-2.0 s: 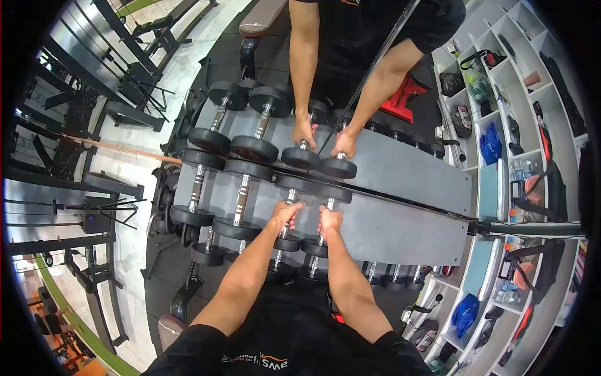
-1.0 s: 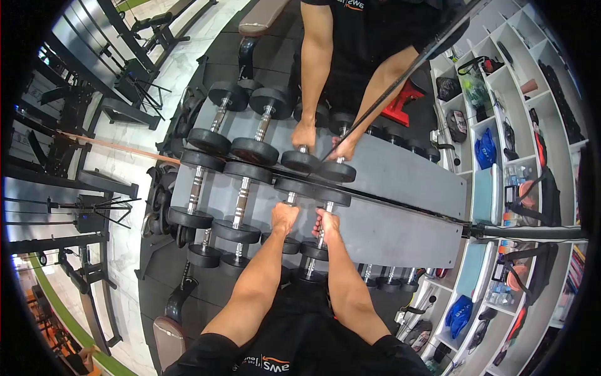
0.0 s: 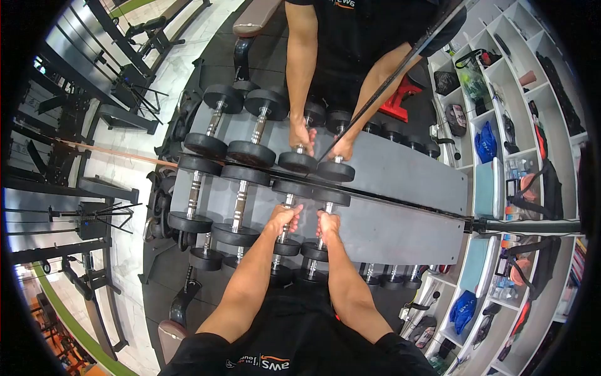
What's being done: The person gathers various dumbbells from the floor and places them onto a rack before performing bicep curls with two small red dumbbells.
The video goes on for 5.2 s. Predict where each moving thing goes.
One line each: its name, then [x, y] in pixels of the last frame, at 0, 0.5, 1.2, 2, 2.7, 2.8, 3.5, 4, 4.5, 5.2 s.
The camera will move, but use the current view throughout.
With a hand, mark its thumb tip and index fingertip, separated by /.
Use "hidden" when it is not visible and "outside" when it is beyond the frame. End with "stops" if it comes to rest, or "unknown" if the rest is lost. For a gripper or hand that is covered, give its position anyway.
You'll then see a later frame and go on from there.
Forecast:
black 5 kg dumbbell with chrome handle: [285, 218] [286, 217] [287, 218] [286, 218] [286, 218] [287, 217] [284, 245] [273, 267] [262, 309] [247, 359]
black 5 kg dumbbell with chrome handle: [325, 225] [325, 225] [325, 224] [325, 224] [325, 225] [326, 224] [326, 225] [326, 225] [327, 224] [327, 240]
left hand: [303, 204]/[296, 217] [299, 207]/[293, 215] [297, 210]/[294, 215] [298, 209]/[294, 215] [298, 210]/[294, 215] [298, 210]/[295, 217] [297, 235]/[289, 240] [287, 257]/[278, 264] [268, 294]/[265, 303] [244, 349]/[248, 357]
right hand: [318, 212]/[318, 220] [318, 213]/[319, 219] [318, 214]/[319, 220] [318, 213]/[319, 220] [318, 213]/[320, 220] [319, 213]/[320, 220] [320, 214]/[320, 220] [319, 214]/[322, 219] [320, 214]/[321, 217] [317, 230]/[326, 237]

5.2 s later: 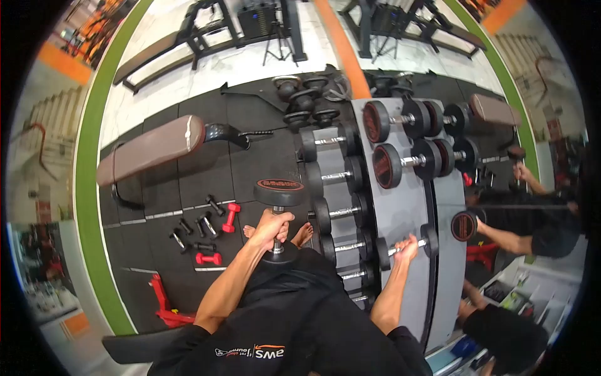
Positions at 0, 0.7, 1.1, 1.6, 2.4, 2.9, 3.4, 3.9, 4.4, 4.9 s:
black 5 kg dumbbell with chrome handle: [278, 224] [194, 239] [153, 235] [131, 240] [136, 231] [147, 249] [174, 235] [194, 234] [192, 238] [192, 249]
black 5 kg dumbbell with chrome handle: [408, 246] [339, 233] [237, 200] [162, 175] [127, 162] [119, 206] [158, 210] [179, 208] [184, 207] [186, 207]
left hand: [293, 216]/[284, 224] [195, 225]/[192, 236] [151, 223]/[150, 234] [126, 231]/[128, 242] [131, 226]/[135, 232] [143, 244]/[145, 248] [172, 231]/[173, 234] [192, 230]/[193, 232] [190, 234]/[191, 235] [191, 246]/[191, 247]
right hand: [411, 234]/[410, 244] [330, 227]/[331, 226] [231, 204]/[227, 196] [163, 179]/[159, 177] [131, 167]/[130, 170] [124, 213]/[122, 207] [160, 215]/[159, 212] [179, 213]/[179, 211] [184, 211]/[183, 211] [184, 210]/[186, 209]

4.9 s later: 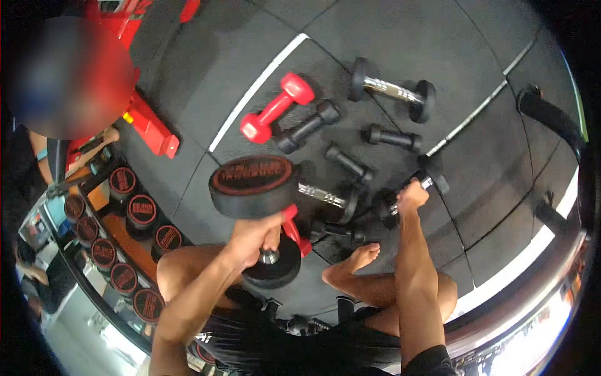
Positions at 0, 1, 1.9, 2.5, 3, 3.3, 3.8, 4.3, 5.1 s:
black 5 kg dumbbell with chrome handle: [262, 226] [244, 186] stops
left hand: [284, 214]/[270, 234] [252, 181]/[247, 182] [249, 180]/[245, 180] [245, 214]/[228, 197] [270, 342]/[250, 316] outside/[228, 363] outside outside outside
right hand: [413, 179]/[409, 184] [414, 178]/[410, 184] [414, 178]/[411, 185] [399, 213]/[411, 208] [371, 359]/[378, 347] outside unknown

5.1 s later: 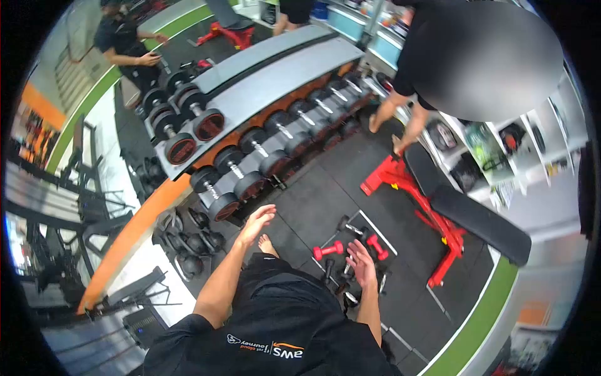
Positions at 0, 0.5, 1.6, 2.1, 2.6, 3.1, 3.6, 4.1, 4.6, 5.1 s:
black 7.5 kg dumbbell with chrome handle: [172, 134] [172, 134] [172, 134] [172, 134] [172, 134] [172, 134] [171, 135] [171, 134] [170, 133] [175, 151]
left hand: [272, 216]/[274, 207] [213, 184]/[219, 180] [178, 120]/[170, 120] [181, 131]/[171, 130] [179, 129]/[167, 128] [175, 123]/[162, 133] [167, 118]/[175, 124] [168, 121]/[173, 124] [171, 119]/[167, 127] [173, 137]/[170, 145]
right hand: [359, 254]/[356, 242] [260, 182]/[256, 173] [203, 89]/[195, 97] [185, 92]/[186, 97] [189, 113]/[194, 118] stops

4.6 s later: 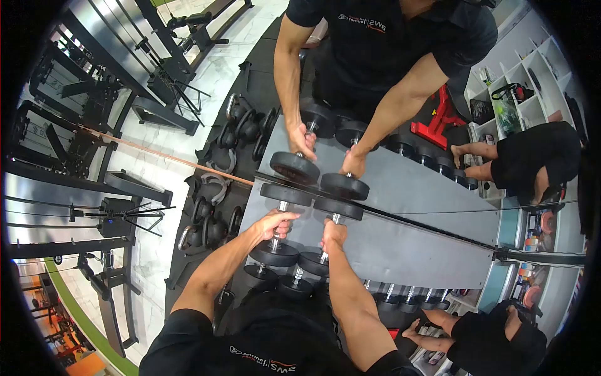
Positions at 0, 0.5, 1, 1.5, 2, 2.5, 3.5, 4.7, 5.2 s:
black 7.5 kg dumbbell with chrome handle: [280, 225] [263, 262] [249, 300] [243, 343] outside outside outside [284, 362] [287, 359]
black 7.5 kg dumbbell with chrome handle: [331, 239] [331, 236] [332, 236] [332, 236] [341, 226] [293, 298] outside [251, 355] [254, 340]
left hand: [298, 214]/[284, 219] [276, 248]/[264, 255] [253, 285]/[246, 294] [239, 330]/[239, 342] [233, 373]/outside outside outside [280, 364]/[282, 365] [284, 362]/[286, 363]
right hand: [326, 220]/[326, 228] [326, 221]/[326, 228] [325, 223]/[328, 227] [322, 224]/[330, 228] [330, 217]/[341, 220] [285, 298]/[291, 300] outside [252, 357]/[252, 357] [255, 342]/[255, 342]

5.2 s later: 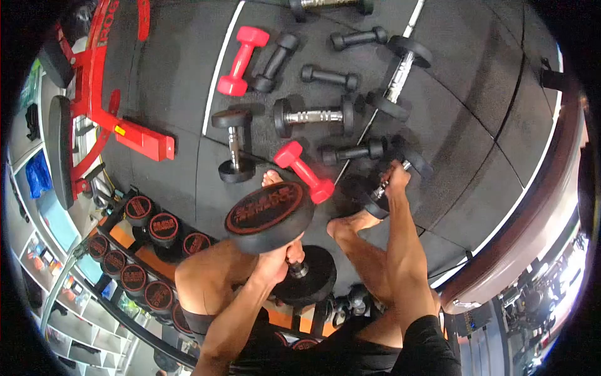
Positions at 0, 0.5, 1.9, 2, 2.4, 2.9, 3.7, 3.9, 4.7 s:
black 7.5 kg dumbbell with chrome handle: [286, 249] [271, 238] [279, 212] stops
left hand: [299, 231]/[287, 248] [272, 218]/[269, 231] [267, 216]/[265, 212] [262, 228]/[262, 224] [219, 296]/[218, 267] outside/[140, 338] outside outside [115, 363]/[105, 342]
right hand: [393, 163]/[392, 169] [397, 158]/[390, 168] [389, 179]/[393, 178] [390, 193]/[409, 186] [343, 302]/[374, 276] outside unknown

